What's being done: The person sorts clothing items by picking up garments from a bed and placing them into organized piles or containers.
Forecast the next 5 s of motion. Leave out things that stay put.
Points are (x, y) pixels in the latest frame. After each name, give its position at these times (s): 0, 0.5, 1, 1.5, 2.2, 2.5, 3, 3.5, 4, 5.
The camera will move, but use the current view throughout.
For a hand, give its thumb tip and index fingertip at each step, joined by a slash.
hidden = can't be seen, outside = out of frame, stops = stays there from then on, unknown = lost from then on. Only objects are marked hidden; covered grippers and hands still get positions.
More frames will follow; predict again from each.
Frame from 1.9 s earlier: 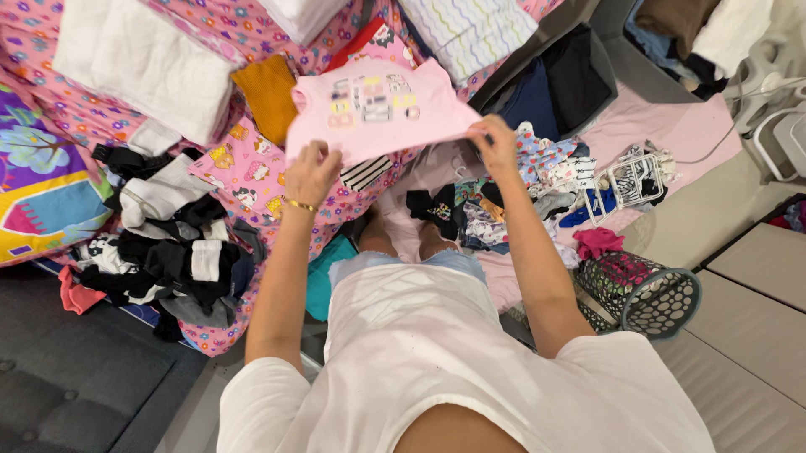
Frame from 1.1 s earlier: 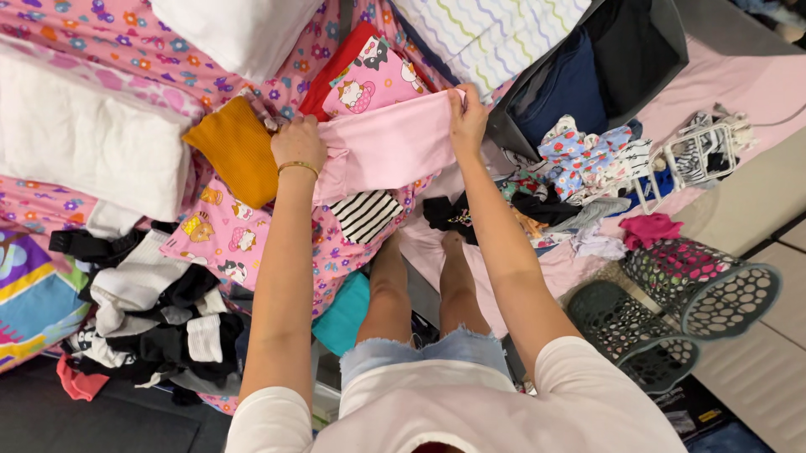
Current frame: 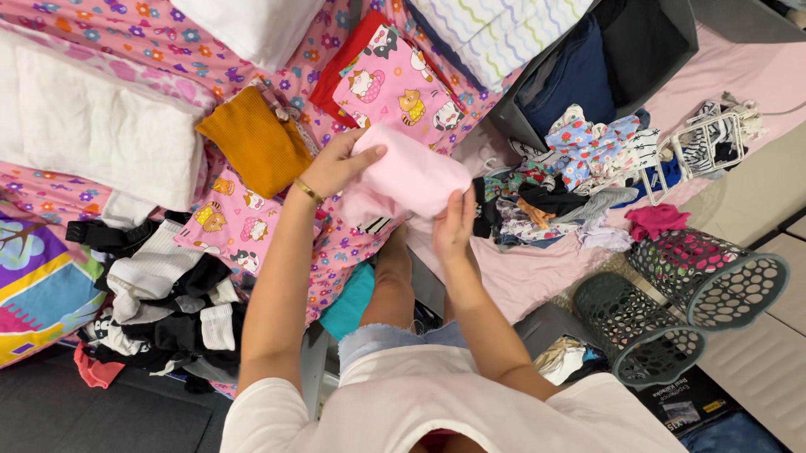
light pink T-shirt: (405, 176) (284, 308) hidden (406, 147) (414, 181) (354, 188) (360, 120) (355, 131) (557, 313) (557, 313)
white floral pants: (609, 166) (609, 166) (609, 166) (609, 166) (609, 166) (609, 166) (609, 166) (609, 166) (609, 166) (605, 184)
left hand: (382, 152)/(383, 151) (336, 99)/(336, 108) (335, 73)/(330, 72) (384, 161)/(370, 160) (432, 200)/(434, 184) (406, 186)/(398, 163) (396, 163)/(392, 151) (382, 170)/(366, 168) (450, 212)/(408, 193) (529, 226)/(525, 213)
right hand: (454, 186)/(448, 171) (443, 83)/(445, 86) unknown

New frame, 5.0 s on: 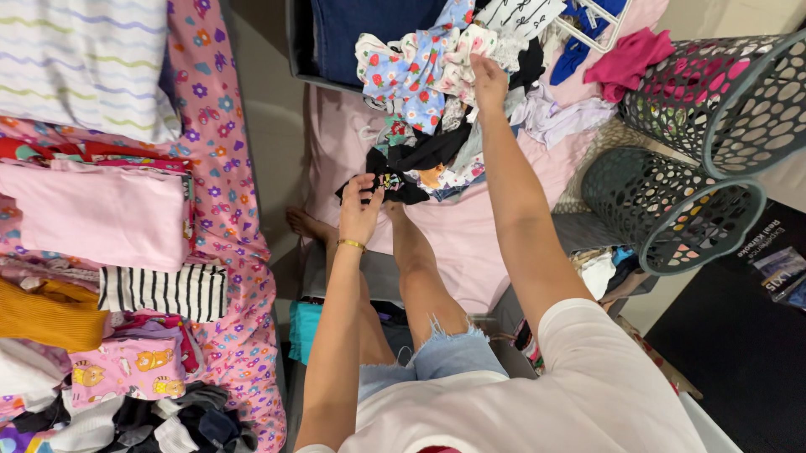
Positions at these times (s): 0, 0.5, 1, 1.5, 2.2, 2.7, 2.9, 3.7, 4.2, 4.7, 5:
white floral pants: (471, 60) (421, 210) outside outside outside outside outside outside outside (207, 315) (219, 273)
left hand: (382, 193)/(371, 179) (380, 205)/(363, 167) (254, 332)/(249, 294) outside outside outside outside/(0, 314) outside (45, 407)/(16, 410) (272, 299)/(267, 292) (294, 277)/(283, 275)
right hand: (473, 55)/(474, 55) (427, 205)/(430, 177) (340, 447)/(321, 428) outside outside unknown

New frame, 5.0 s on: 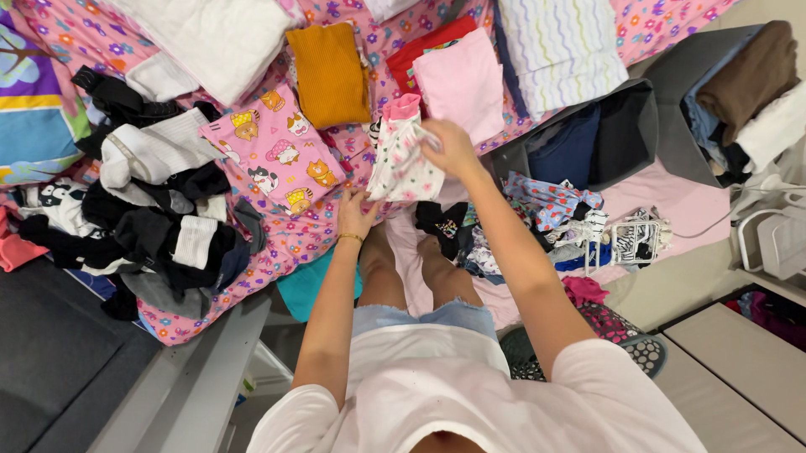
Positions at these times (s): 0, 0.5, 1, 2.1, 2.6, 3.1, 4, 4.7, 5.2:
white floral pants: (403, 157) (409, 146) (418, 147) (399, 162) (389, 204) (326, 198) (400, 163) hidden hidden
folded stack with black-and-white striped top: (375, 132) (375, 132) (375, 132) (375, 132) (375, 132) (405, 157) (491, 167) (388, 170) (365, 161)
left hand: (377, 205)/(369, 197) (388, 194)/(380, 204) (406, 199)/(389, 205) (363, 213)/(374, 213) (370, 207)/(391, 191) (322, 224)/(311, 184) (382, 152)/(390, 145) (389, 167)/(348, 150) (342, 143)/(305, 142)
right hand: (422, 146)/(421, 129) (417, 138)/(440, 118) (425, 166)/(448, 139) (434, 168)/(430, 158) (415, 242)/(409, 233) (406, 162)/(429, 143) (492, 184)/(506, 150) (394, 161)/(401, 139) (380, 143)/(391, 118)

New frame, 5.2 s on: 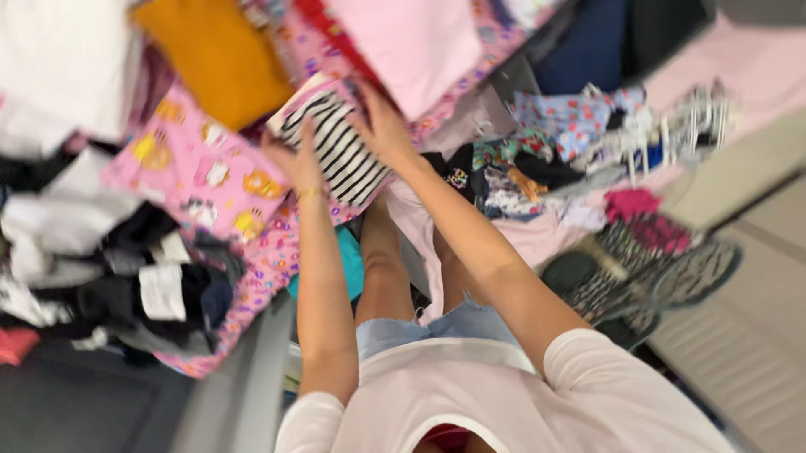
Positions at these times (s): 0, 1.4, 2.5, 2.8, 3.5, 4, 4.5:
folded stack with black-and-white striped top: (334, 141) (431, 171) stops
blue strawberry-print pants: (579, 121) (611, 135) outside outside (696, 245) (632, 254) (637, 255)
left hand: (307, 118)/(266, 124) (547, 172)/(556, 135) outside outside (752, 307)/outside (609, 292)/(623, 281) (521, 178)/(545, 187)
right hand: (349, 114)/(358, 76) (580, 178)/(573, 166) outside outside (790, 164)/(717, 155) (697, 298)/(698, 250) outside/(793, 377)

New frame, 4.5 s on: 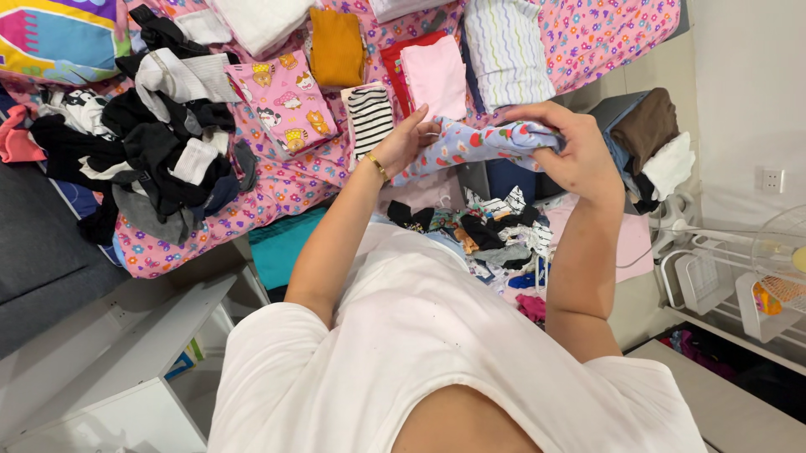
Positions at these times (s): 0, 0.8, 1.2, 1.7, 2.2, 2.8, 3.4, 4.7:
blue strawberry-print pants: (479, 142) (501, 132) (493, 125) (543, 98) (425, 128) (398, 145) (307, 130) (271, 92)
left hand: (427, 111)/(442, 134) (411, 138)/(418, 125) (419, 125)/(417, 115) (431, 136)/(432, 133) (384, 103)/(368, 82) (367, 154)/(364, 118) (281, 142)/(272, 127) (235, 67)/(236, 75)
right hand: (540, 150)/(513, 116) (555, 135)/(544, 106) (562, 122)/(559, 93) (621, 66)/(589, 29) (462, 135)/(468, 92) (437, 152)/(442, 132) (361, 126)/(359, 110) (295, 51)/(300, 54)

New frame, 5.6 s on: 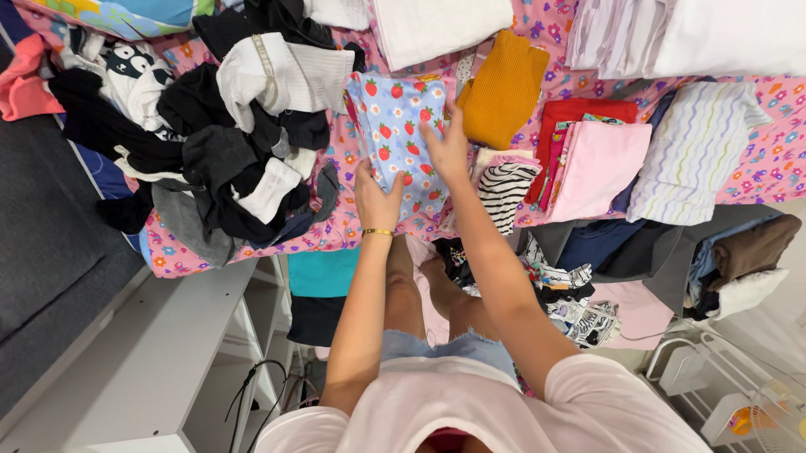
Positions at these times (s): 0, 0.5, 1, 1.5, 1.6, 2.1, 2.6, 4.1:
blue strawberry-print pants: (401, 138) (403, 137) (402, 142) (386, 130) (377, 119) (351, 117) (443, 144) (443, 144)
green cartoon-print garment: (534, 258) (534, 258) (534, 258) (534, 258) (534, 258) (534, 258) (534, 258) (626, 339)
left hand: (403, 170)/(362, 154) (387, 167)/(379, 165) (401, 182)/(361, 169) (389, 186)/(359, 153) (393, 191)/(376, 144) (393, 218)/(366, 158) (488, 268)/(513, 232) (609, 300)/(620, 275)
right hand: (424, 122)/(446, 100) (442, 157)/(452, 133) (427, 165)/(447, 140) (400, 170)/(422, 138) (390, 159)/(397, 126) (369, 162)/(372, 134) (520, 251)/(528, 245) (605, 332)/(612, 323)

